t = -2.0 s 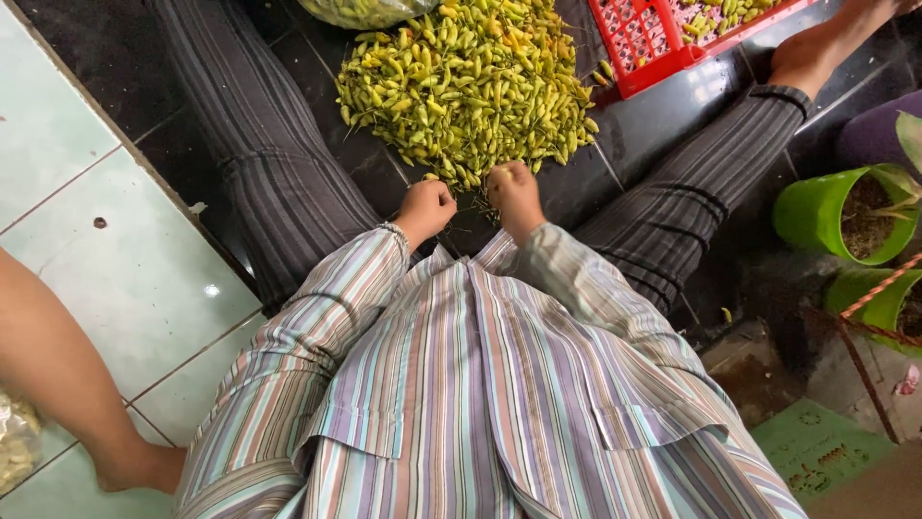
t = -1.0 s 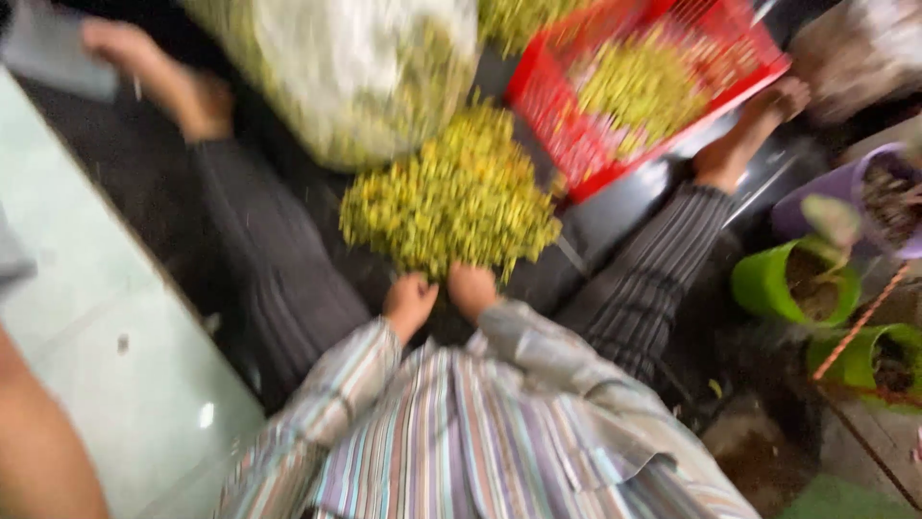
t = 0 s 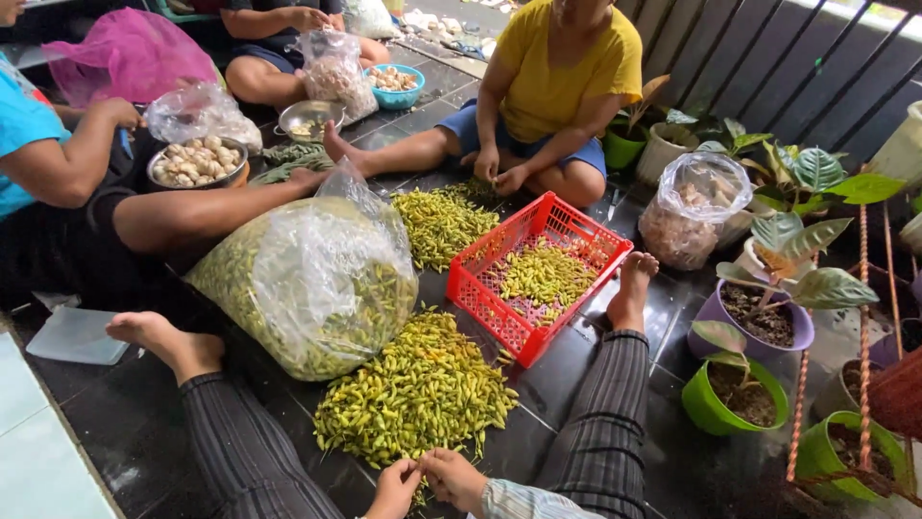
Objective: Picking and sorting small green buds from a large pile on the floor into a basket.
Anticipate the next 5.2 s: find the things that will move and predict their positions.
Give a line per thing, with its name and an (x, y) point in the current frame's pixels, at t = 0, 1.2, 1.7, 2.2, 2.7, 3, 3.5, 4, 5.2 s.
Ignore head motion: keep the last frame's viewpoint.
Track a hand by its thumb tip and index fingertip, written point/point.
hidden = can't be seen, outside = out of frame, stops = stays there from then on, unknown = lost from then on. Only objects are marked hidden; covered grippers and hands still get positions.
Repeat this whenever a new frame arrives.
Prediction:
left hand: (422, 468)/(423, 474) (414, 484)/(408, 496) (416, 482)/(406, 493) (417, 484)/(410, 495) (415, 483)/(410, 489) (415, 486)/(406, 472) (414, 486)/(410, 479) (398, 457)/(380, 429) (387, 446)/(383, 436)
right hand: (424, 457)/(423, 466) (521, 357)/(506, 353) (533, 401)/(531, 392) (504, 412)/(504, 405) (498, 411)/(499, 405) (498, 414)/(499, 409) (498, 413)/(498, 401) (500, 394)/(527, 361) (420, 397)/(419, 400)

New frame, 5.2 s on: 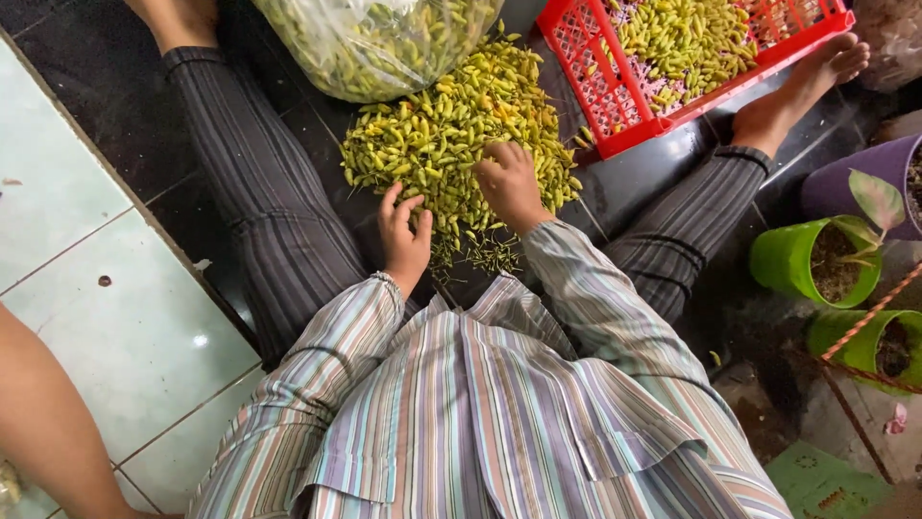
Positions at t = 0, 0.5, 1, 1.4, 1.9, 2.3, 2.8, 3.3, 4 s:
left hand: (427, 209)/(424, 197) (464, 241)/(465, 234) (461, 250)/(457, 254) (445, 248)/(436, 256) (452, 248)/(438, 241) (450, 251)/(434, 242) (451, 250)/(435, 243) (428, 223)/(423, 217) (435, 227)/(429, 224)
right hand: (476, 166)/(475, 170) (472, 226)/(473, 227) (465, 246)/(465, 241) (483, 217)/(480, 214) (472, 211)/(481, 209) (505, 236)/(511, 232) (745, 339)/(755, 345) (524, 230)/(520, 222) (462, 210)/(458, 209)

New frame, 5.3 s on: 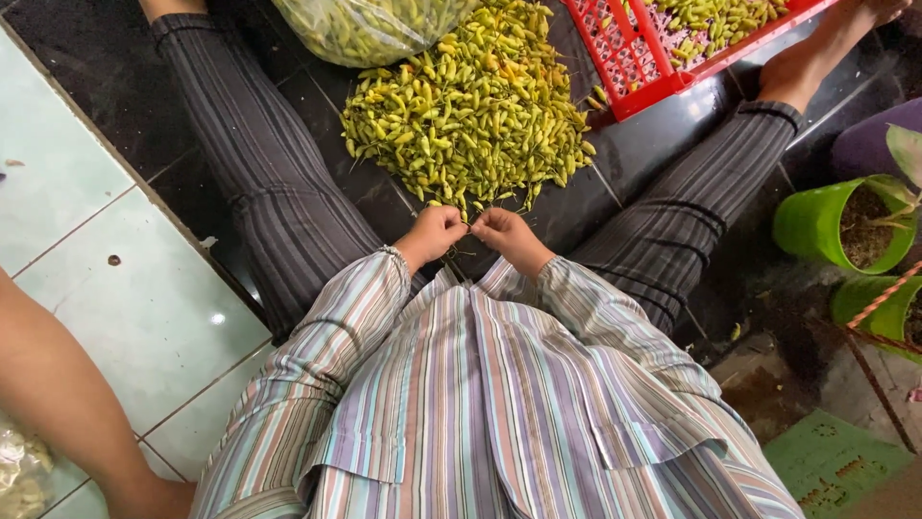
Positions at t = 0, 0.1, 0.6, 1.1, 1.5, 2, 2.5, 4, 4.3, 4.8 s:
handful of small green chilies: (481, 228) (495, 221) (489, 221) (482, 222) (477, 223) (488, 208) (477, 208) stops
left hand: (464, 228)/(457, 235) (457, 229)/(449, 233) (448, 220)/(437, 219) (461, 221)/(459, 221) (461, 218)/(457, 226) (446, 215)/(440, 213) (447, 213)/(443, 203) (457, 209)/(454, 208) (441, 212)/(437, 215) (442, 215)/(434, 225)
right hand: (475, 227)/(476, 228) (488, 214)/(488, 210) (464, 198)/(464, 197) (464, 219)/(472, 219) (463, 223)/(466, 222) (481, 194)/(480, 193) (471, 202)/(479, 205) (459, 209)/(463, 208) (467, 201)/(469, 205) (466, 219)/(475, 212)

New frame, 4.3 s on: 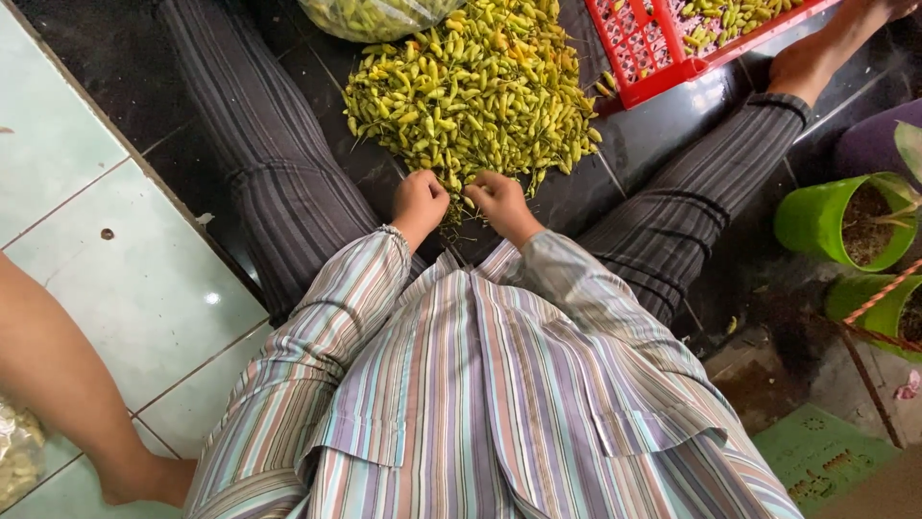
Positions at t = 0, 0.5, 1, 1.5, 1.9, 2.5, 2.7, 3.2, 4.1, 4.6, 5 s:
handful of small green chilies: (480, 196) (480, 199) (481, 202) (476, 200) (486, 197) (499, 193) hidden hidden (480, 195) (491, 197) (491, 203)
left hand: (442, 197)/(438, 199) (444, 200)/(435, 209) (460, 206)/(462, 204) (452, 198)/(450, 206) (452, 198)/(451, 202) (446, 201)/(438, 210) (437, 201)/(431, 204) (445, 210)/(432, 205) (456, 196)/(453, 204) (432, 195)/(430, 191) (431, 184)/(433, 181)
right hand: (471, 186)/(472, 190) (468, 205)/(477, 198) (471, 206)/(472, 205) (462, 195)/(468, 197) (461, 191)/(473, 196) (491, 175)/(488, 180) (486, 186)/(484, 184) (486, 186)/(488, 182) (463, 190)/(469, 192) (484, 182)/(484, 183) (481, 186)/(479, 188)

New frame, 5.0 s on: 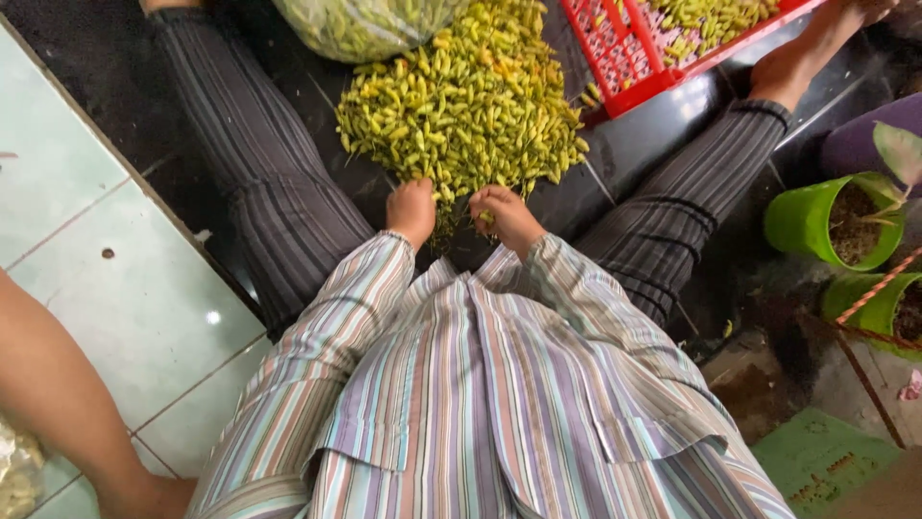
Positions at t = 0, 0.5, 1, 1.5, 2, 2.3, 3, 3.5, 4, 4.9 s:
handful of small green chilies: (486, 215) (474, 221) (481, 219) (489, 216) (484, 217) (483, 218) (482, 221) (494, 211) (499, 209) (474, 233)
left hand: (427, 198)/(428, 195) (453, 220)/(450, 217) (441, 228)/(433, 233) (444, 203)/(450, 199) (465, 206)/(468, 198) (466, 205)/(465, 202) (470, 214)/(468, 214) (451, 218)/(444, 223) (439, 196)/(444, 195) (448, 224)/(446, 228)
right hand: (474, 198)/(473, 201) (462, 203)/(465, 218) (461, 217)/(469, 220) (481, 202)/(480, 203) (477, 202)/(474, 201) (476, 200)/(474, 210) (469, 216)/(470, 220) (478, 209)/(484, 212) (482, 203)/(485, 201) (460, 222)/(464, 230)

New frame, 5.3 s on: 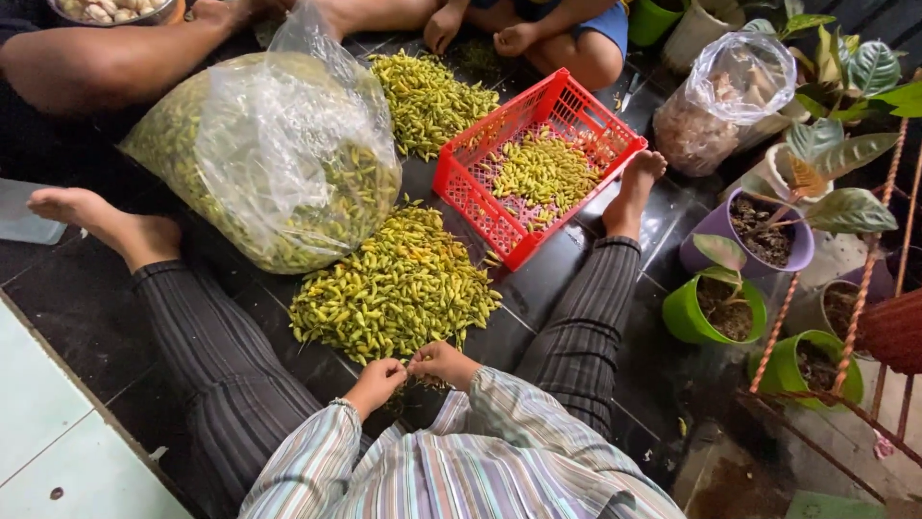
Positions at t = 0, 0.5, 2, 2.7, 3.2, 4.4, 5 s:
handful of small green chilies: (425, 369) (424, 373) (441, 358) (429, 354) (425, 360) hidden hidden
left hand: (405, 374)/(404, 380) (405, 372)/(400, 381) (417, 353)/(414, 349) (419, 341)/(419, 338) (411, 352)/(407, 361) (407, 387)/(402, 391) (406, 396)/(402, 396)
right hand: (409, 369)/(413, 373) (409, 369)/(412, 375) (429, 348)/(430, 348) (420, 337)/(418, 347) (414, 349)/(418, 357) (599, 213)/(556, 208) (549, 196)/(540, 195)

